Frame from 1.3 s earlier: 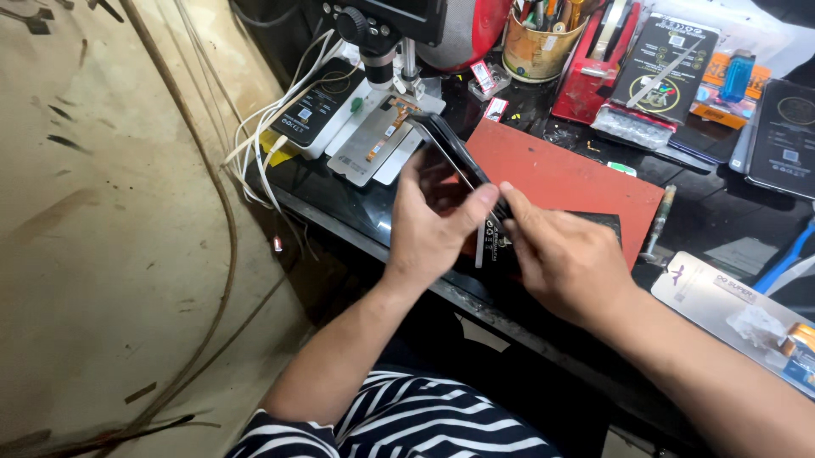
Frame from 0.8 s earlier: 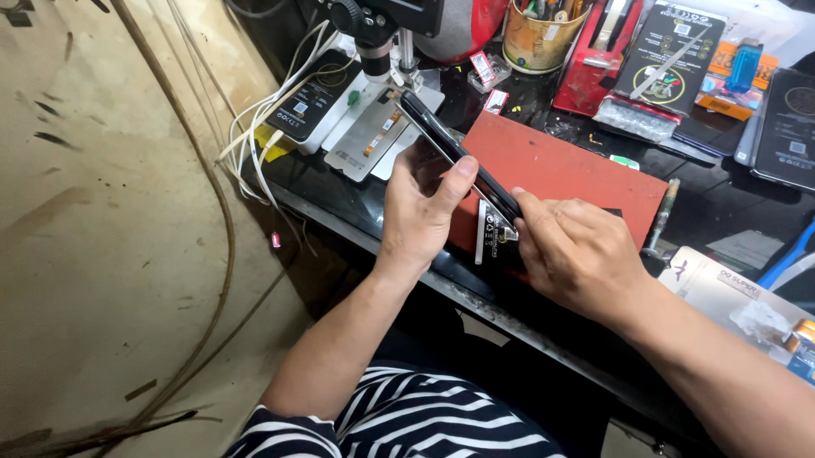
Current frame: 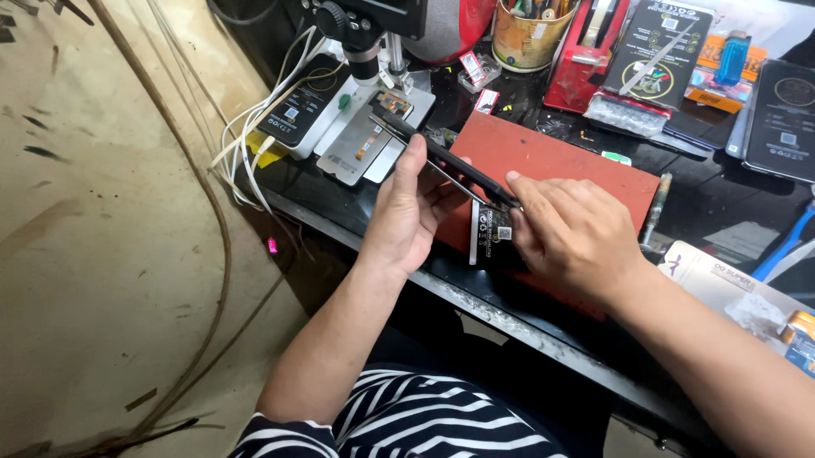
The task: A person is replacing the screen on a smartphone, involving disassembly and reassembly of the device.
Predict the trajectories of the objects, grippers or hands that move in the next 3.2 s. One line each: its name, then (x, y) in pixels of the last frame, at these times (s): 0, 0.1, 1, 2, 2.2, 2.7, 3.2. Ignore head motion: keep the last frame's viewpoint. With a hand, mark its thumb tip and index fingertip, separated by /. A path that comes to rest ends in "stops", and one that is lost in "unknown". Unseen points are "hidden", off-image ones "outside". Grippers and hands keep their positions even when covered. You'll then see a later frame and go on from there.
black smartphone with loose screen: (448, 163) (450, 165) (449, 164) (529, 185) (523, 179) (542, 195) (536, 194)
left hand: (417, 140)/(441, 157) (421, 141)/(444, 159) (424, 139)/(445, 155) (549, 235)/(490, 152) (543, 224)/(483, 146) (533, 213)/(520, 173) (513, 225)/(507, 170)
right hand: (516, 211)/(513, 185) (516, 211)/(514, 186) (513, 216)/(515, 193) (583, 188)/(568, 147) (585, 188)/(569, 131) (588, 168)/(560, 136) (616, 149)/(560, 132)

